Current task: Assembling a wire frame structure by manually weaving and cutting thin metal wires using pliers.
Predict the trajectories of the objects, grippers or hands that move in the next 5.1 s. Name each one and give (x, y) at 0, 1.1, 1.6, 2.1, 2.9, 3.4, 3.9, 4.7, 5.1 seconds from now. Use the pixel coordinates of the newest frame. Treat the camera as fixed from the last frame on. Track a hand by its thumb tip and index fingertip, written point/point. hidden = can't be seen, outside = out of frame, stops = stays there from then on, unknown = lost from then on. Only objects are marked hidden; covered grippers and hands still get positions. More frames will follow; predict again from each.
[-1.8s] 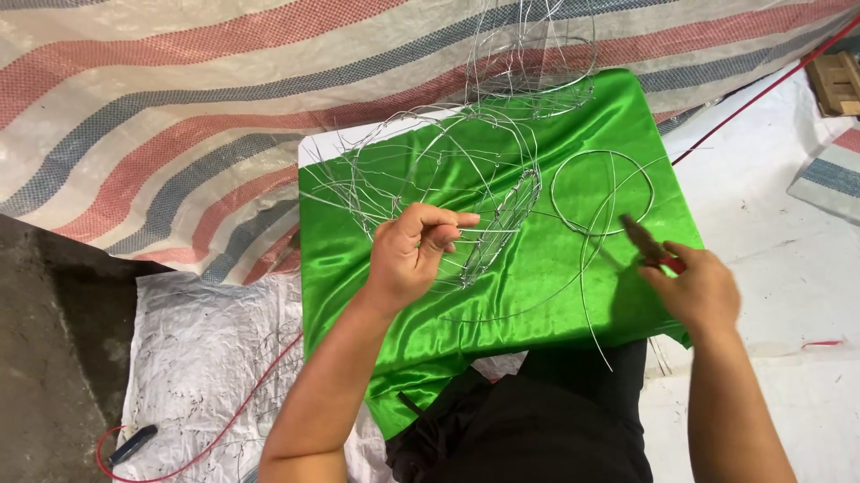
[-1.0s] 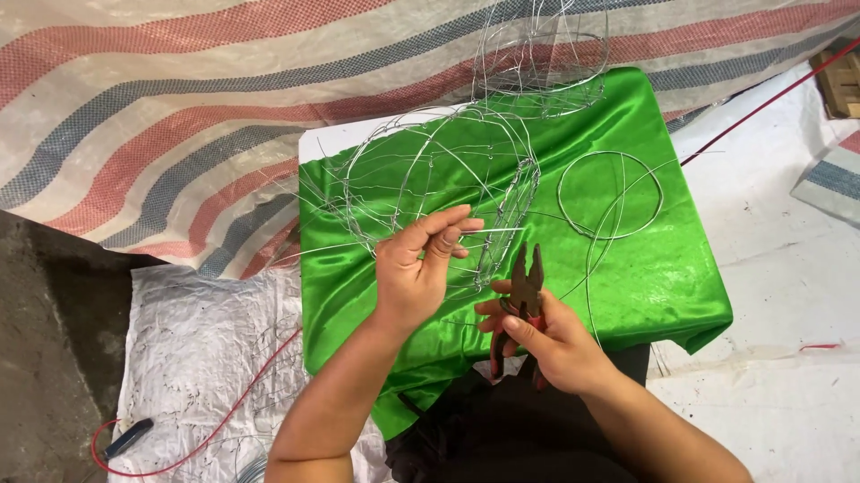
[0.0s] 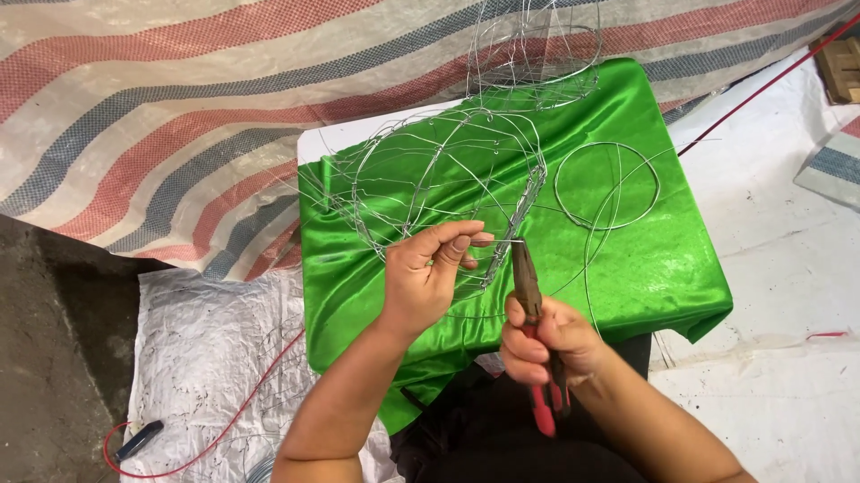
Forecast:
red-handled pliers: (537, 333) (551, 309) (547, 234) (529, 216) (532, 228) (535, 231) (540, 237) (555, 310) (553, 306)
wire cage frame with loose ends: (443, 188) (443, 188) (431, 187) (430, 195) (441, 201) (445, 198) (453, 196) (478, 196) (484, 201)
long wire strand: (403, 252) (393, 258) (392, 261) (385, 258) (377, 231) (366, 221) (390, 203) (429, 211) (438, 208)
left hand: (466, 235)/(483, 229) (460, 253)/(480, 247) (461, 249)/(485, 242) (462, 249)/(487, 240) (436, 253)/(436, 261) (430, 246)/(427, 251) (444, 236)/(448, 240) (479, 242)/(483, 250) (496, 246)/(492, 256)
right hand: (548, 318)/(514, 319) (541, 323)/(516, 305) (530, 250)/(517, 217) (520, 231)/(507, 201) (519, 245)/(515, 222) (518, 247)/(512, 222) (530, 257)/(520, 228) (557, 332)/(540, 301) (552, 335)/(546, 287)

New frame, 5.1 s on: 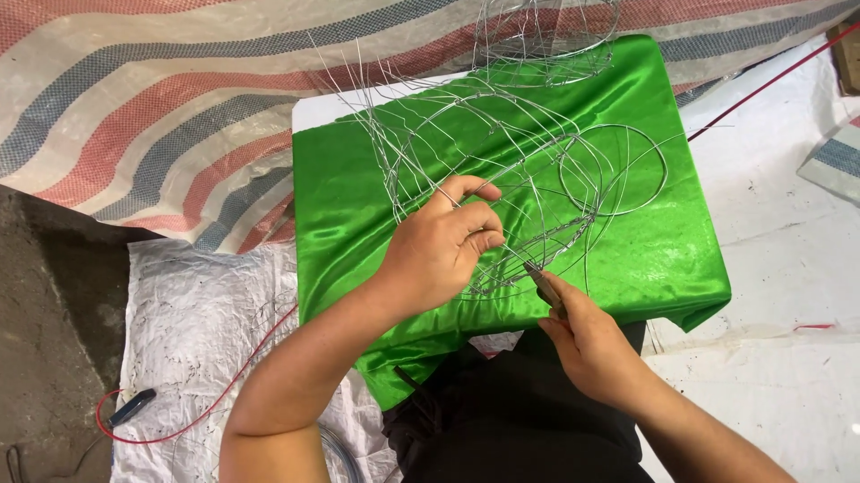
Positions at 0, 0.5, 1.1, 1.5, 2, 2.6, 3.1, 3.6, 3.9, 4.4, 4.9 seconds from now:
red-handled pliers: (550, 294) (550, 299) (551, 300) (551, 298) (550, 300) (557, 315) (583, 360) (594, 316) (599, 331) (614, 328) (575, 318)
wire cage frame with loose ends: (486, 185) (491, 187) (495, 190) (493, 190) (487, 192) (481, 192) (497, 194) (507, 195) (517, 196) (513, 193) (522, 186)
long wire strand: (437, 190) (440, 196) (443, 200) (437, 205) (434, 210) (426, 198) (431, 204) (446, 200) (446, 204) (451, 207) (426, 213)
left hand: (496, 233)/(491, 243) (499, 245)/(490, 252) (508, 260)/(491, 265) (505, 266)/(489, 271) (501, 268)/(484, 274) (497, 267)/(483, 274) (505, 283)/(486, 295) (493, 282)/(486, 292) (492, 276)/(503, 286) (499, 285)/(518, 297) (507, 281)/(524, 278)
right hand: (547, 324)/(544, 274) (543, 329)/(543, 280) (545, 331)/(549, 286) (545, 324)/(552, 283) (538, 318)/(548, 283) (549, 339)/(543, 300) (592, 383)/(552, 342) (595, 345)/(570, 282) (599, 360)/(565, 319) (607, 361)/(577, 307) (573, 341)/(543, 303)

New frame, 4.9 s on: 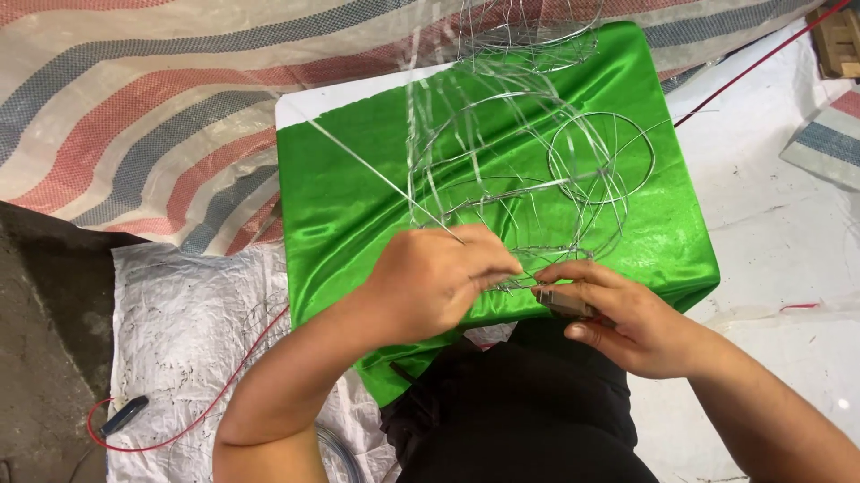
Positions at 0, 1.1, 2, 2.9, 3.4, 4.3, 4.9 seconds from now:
red-handled pliers: (570, 306) (582, 328) (620, 387) (607, 390) (589, 376) (577, 283) (562, 271)
wire cage frame with loose ends: (513, 174) (503, 194) (499, 213) (504, 212) (463, 199) (452, 198) (451, 191)
long wire strand: (417, 205) (502, 164) (488, 183) (496, 189) (423, 192) (389, 231) (386, 229)
left hand: (501, 272)/(518, 268) (498, 230)/(520, 238) (527, 276)/(527, 291) (524, 293)/(512, 310) (492, 273)/(469, 257) (458, 247)/(440, 245) (455, 238)/(437, 239)
right hand: (569, 330)/(538, 293) (580, 352)/(547, 319) (600, 384)/(581, 385) (573, 378)/(549, 373) (580, 387)/(579, 384) (543, 295)/(537, 267) (564, 281)/(559, 250)

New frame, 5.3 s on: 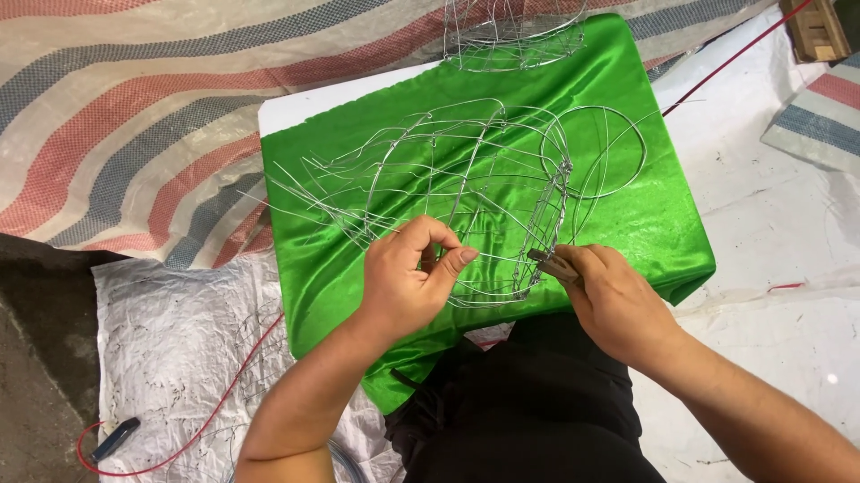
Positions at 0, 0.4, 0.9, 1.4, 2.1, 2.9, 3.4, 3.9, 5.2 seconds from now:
red-handled pliers: (558, 268) (555, 271) (559, 270) (560, 272) (556, 273) (633, 369) (639, 374) (613, 372) (638, 381)
wire cage frame with loose ends: (460, 197) (459, 197) (454, 197) (447, 200) (444, 204) (482, 223) (499, 225) (507, 226) (498, 227)
long wire strand: (387, 239) (388, 238) (385, 245) (384, 246) (370, 234) (349, 261) (344, 310) (362, 323) (377, 330)
left hand: (470, 247)/(453, 253) (468, 246)/(451, 252) (469, 246)/(452, 258) (466, 252)/(447, 262) (460, 254)/(442, 261) (519, 304)/(500, 311) (562, 316)/(536, 328) (577, 317)/(557, 331) (566, 319)/(547, 329)
right hand: (564, 281)/(559, 252) (551, 281)/(555, 260) (541, 286)/(546, 273) (529, 307)/(551, 284) (537, 295)/(554, 282) (618, 369)/(581, 357) (620, 352)/(575, 331) (607, 320)/(574, 324) (614, 321)/(595, 343)

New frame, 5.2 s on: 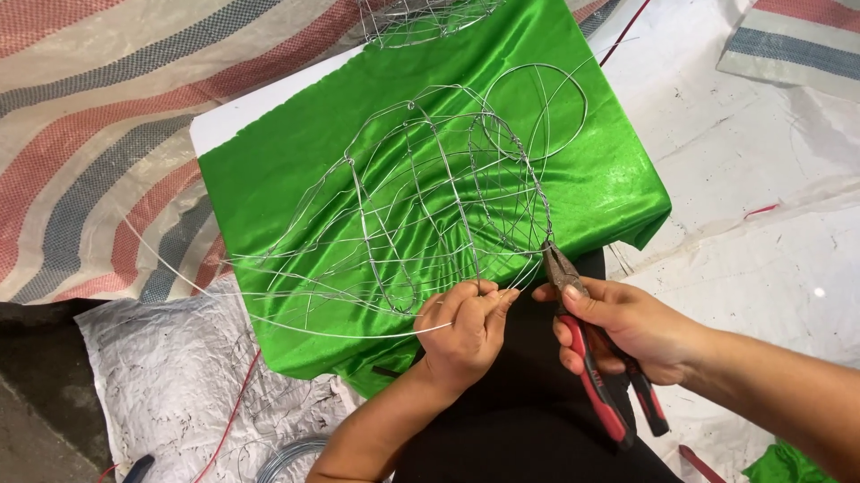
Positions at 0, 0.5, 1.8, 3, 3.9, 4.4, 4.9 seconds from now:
red-handled pliers: (597, 335) (604, 305) (569, 232) (557, 239) (549, 236) (532, 207) (513, 214)
wire cage frame with loose ends: (430, 208) (408, 191) (410, 167) (411, 167) (404, 166) (377, 159) (371, 152)
long wire strand: (322, 334) (354, 287) (341, 254) (330, 249) (328, 239) (318, 228) (310, 215)
left hand: (513, 288)/(495, 302) (472, 281)/(451, 296) (482, 234)/(468, 247) (473, 240)/(459, 253) (461, 237)/(449, 243) (435, 220)/(428, 228) (421, 210)/(410, 215)
right hand: (565, 281)/(552, 306) (576, 290)/(541, 292) (608, 259)/(572, 212) (608, 257)/(564, 222) (572, 255)/(555, 222) (533, 230)/(518, 192) (532, 243)/(503, 206)

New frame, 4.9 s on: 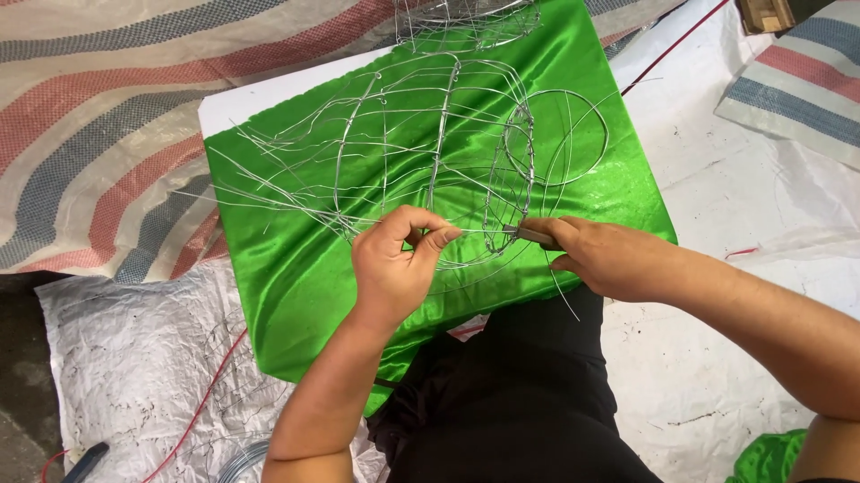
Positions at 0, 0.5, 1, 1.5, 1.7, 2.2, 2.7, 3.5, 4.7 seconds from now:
red-handled pliers: (537, 236) (533, 232) (514, 228) (516, 215) (504, 212) (504, 211) (575, 313) (534, 326) (565, 315)
wire cage frame with loose ends: (414, 161) (411, 155) (398, 162) (391, 156) (390, 153) (383, 160) (403, 165) (408, 177) (404, 179)
long wire strand: (343, 217) (339, 208) (333, 204) (333, 204) (332, 203) (325, 202) (345, 226) (360, 262) (368, 284)
left hand: (457, 226)/(445, 229) (449, 217)/(439, 220) (414, 204)/(401, 206) (403, 195)/(388, 194) (402, 193)/(389, 192) (408, 193)/(393, 192) (423, 209)/(411, 213) (446, 253)/(437, 262) (466, 278)/(455, 287)
right hand: (553, 267)/(527, 227) (544, 261)/(528, 223) (501, 249)/(509, 225) (513, 244)/(508, 202) (504, 241)/(491, 198) (492, 241)/(492, 201) (564, 307)/(512, 288) (517, 309)/(484, 289) (539, 294)/(525, 300)

